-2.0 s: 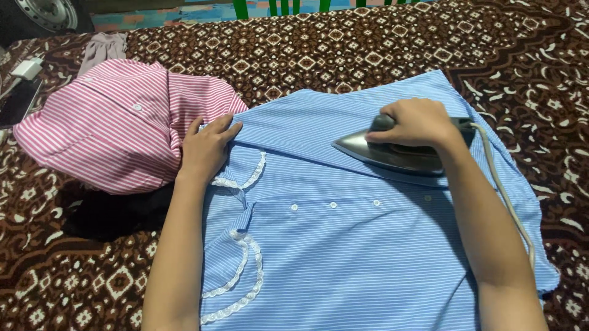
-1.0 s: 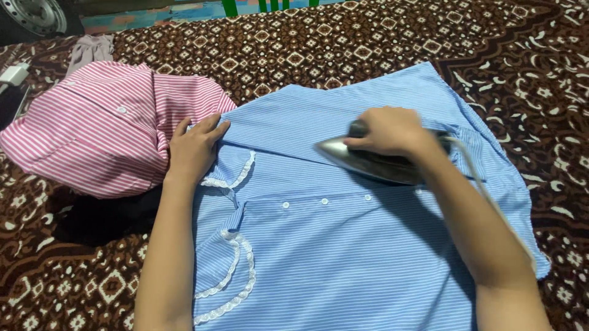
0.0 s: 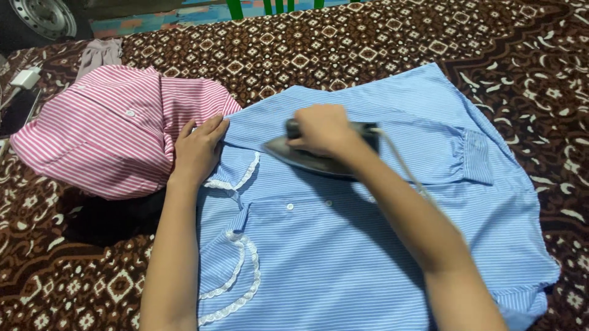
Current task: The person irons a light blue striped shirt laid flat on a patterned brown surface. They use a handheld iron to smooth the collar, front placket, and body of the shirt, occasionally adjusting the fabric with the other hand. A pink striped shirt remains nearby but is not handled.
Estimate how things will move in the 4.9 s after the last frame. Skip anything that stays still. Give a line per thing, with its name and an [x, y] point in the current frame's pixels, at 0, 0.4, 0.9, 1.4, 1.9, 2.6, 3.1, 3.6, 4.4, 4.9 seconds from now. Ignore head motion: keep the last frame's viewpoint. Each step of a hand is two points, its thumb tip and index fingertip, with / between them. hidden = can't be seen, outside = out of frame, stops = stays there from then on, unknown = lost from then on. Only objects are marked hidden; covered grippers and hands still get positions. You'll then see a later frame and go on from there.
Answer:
grey corded clothes iron: [320, 152] [419, 152] [299, 141] [411, 133] [351, 125] [405, 127] [416, 121] [420, 107] [425, 115] [417, 115]
right hand: [290, 147]/[307, 130] [383, 135]/[408, 128] [268, 134]/[284, 112] [372, 114]/[402, 103] [317, 111]/[340, 98] [375, 99]/[399, 95] [385, 97]/[410, 93] [408, 70]/[435, 65] [402, 86]/[430, 76] [387, 92]/[418, 81]

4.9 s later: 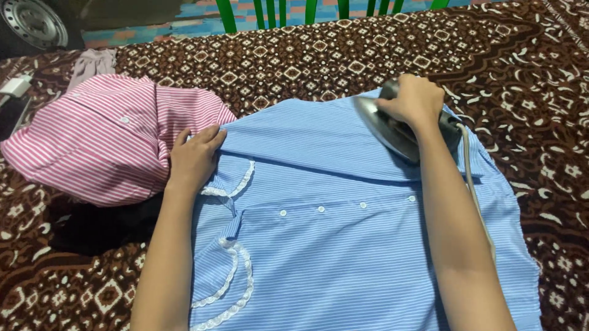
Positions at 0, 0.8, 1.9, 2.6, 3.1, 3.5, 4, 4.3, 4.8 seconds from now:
grey corded clothes iron: [403, 126] [351, 122] [309, 129] [376, 157] [282, 155] [338, 164] [354, 157] [294, 153] [406, 156]
right hand: [374, 104]/[403, 94] [315, 113]/[342, 96] [278, 118]/[295, 105] [354, 157]/[361, 144] [258, 152]/[265, 132] [313, 164]/[321, 146] [334, 156]/[338, 137] [274, 152]/[278, 132] [382, 157]/[390, 140]

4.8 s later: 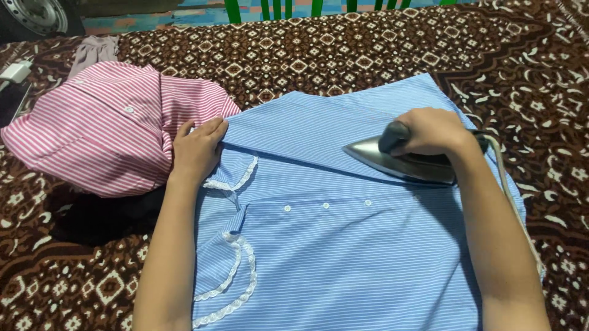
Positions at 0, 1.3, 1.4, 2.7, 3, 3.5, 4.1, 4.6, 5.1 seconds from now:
grey corded clothes iron: [412, 156] [402, 141] [373, 134] [351, 124] [318, 120] [414, 135] [312, 121] [381, 148] [307, 143]
right hand: [387, 157]/[395, 140] [380, 134]/[391, 118] [360, 122]/[364, 109] [327, 117]/[340, 98] [296, 116]/[306, 99] [392, 127]/[407, 112] [289, 119]/[299, 99] [357, 149]/[365, 131] [288, 140]/[294, 119]

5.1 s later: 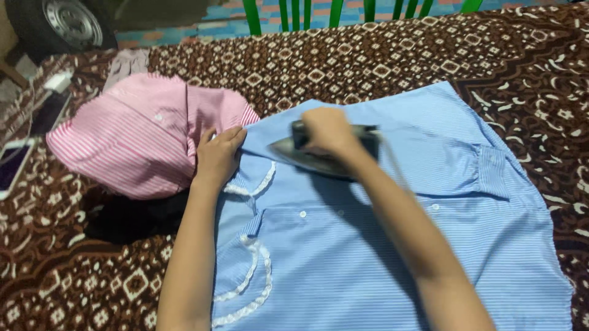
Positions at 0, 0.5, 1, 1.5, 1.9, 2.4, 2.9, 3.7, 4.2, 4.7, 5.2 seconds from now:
grey corded clothes iron: [324, 152] [374, 162] [405, 164] [309, 154] [407, 162] [365, 153] [350, 134] [390, 136] [432, 120] [438, 123] [456, 103]
right hand: [305, 149]/[311, 129] [353, 159]/[357, 141] [384, 161]/[391, 142] [292, 154]/[296, 135] [387, 159]/[393, 140] [351, 147]/[352, 130] [338, 118]/[342, 107] [368, 127]/[378, 107] [426, 104]/[446, 85] [433, 105]/[447, 90] [448, 88]/[484, 71]

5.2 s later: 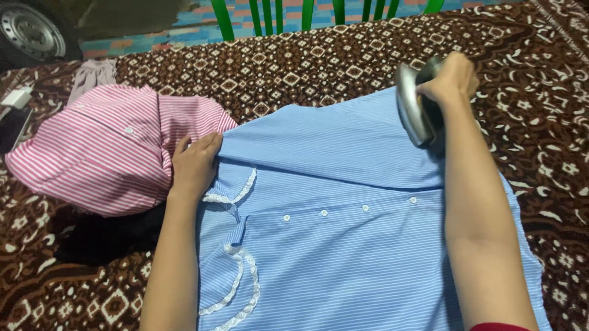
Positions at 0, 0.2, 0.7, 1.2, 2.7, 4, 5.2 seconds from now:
grey corded clothes iron: [423, 104] [479, 70] [509, 84] [468, 83] [470, 85] [433, 96] [425, 156]
light blue striped shirt: [350, 222] [350, 222] [350, 222] [350, 222] [344, 207] [345, 222] [345, 222]
left hand: [209, 155]/[221, 136] [213, 157]/[223, 136] [211, 157]/[221, 136] [223, 152]/[231, 137] [227, 123]/[215, 100] [236, 204]/[229, 174] [227, 207]/[224, 180]
right hand: [415, 90]/[446, 73] [481, 41]/[528, 34] [578, 81]/[554, 78] [528, 64]/[512, 72] [340, 133]/[341, 108] [455, 72]/[466, 85] [385, 146]/[412, 136]

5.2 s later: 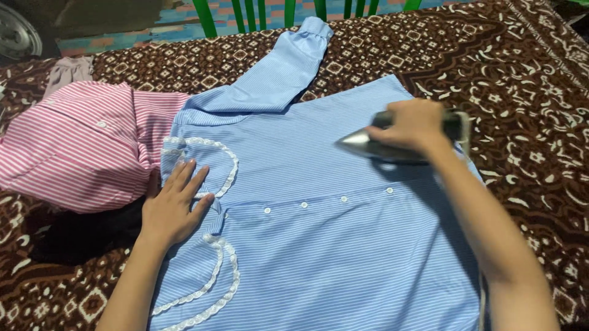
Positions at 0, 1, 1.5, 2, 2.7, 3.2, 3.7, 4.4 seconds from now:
grey corded clothes iron: [403, 141] [415, 125] [313, 153] [416, 109] [423, 111] [435, 132] [430, 106] [439, 121]
left hand: [210, 196]/[207, 170] [209, 195]/[200, 167] [207, 196]/[195, 168] stops
right hand: [364, 132]/[390, 121] [385, 114]/[410, 111] [278, 149]/[302, 131] [399, 80]/[431, 74] [405, 81]/[440, 75] [420, 99]/[456, 94] [413, 77]/[450, 72] [421, 89]/[456, 91]

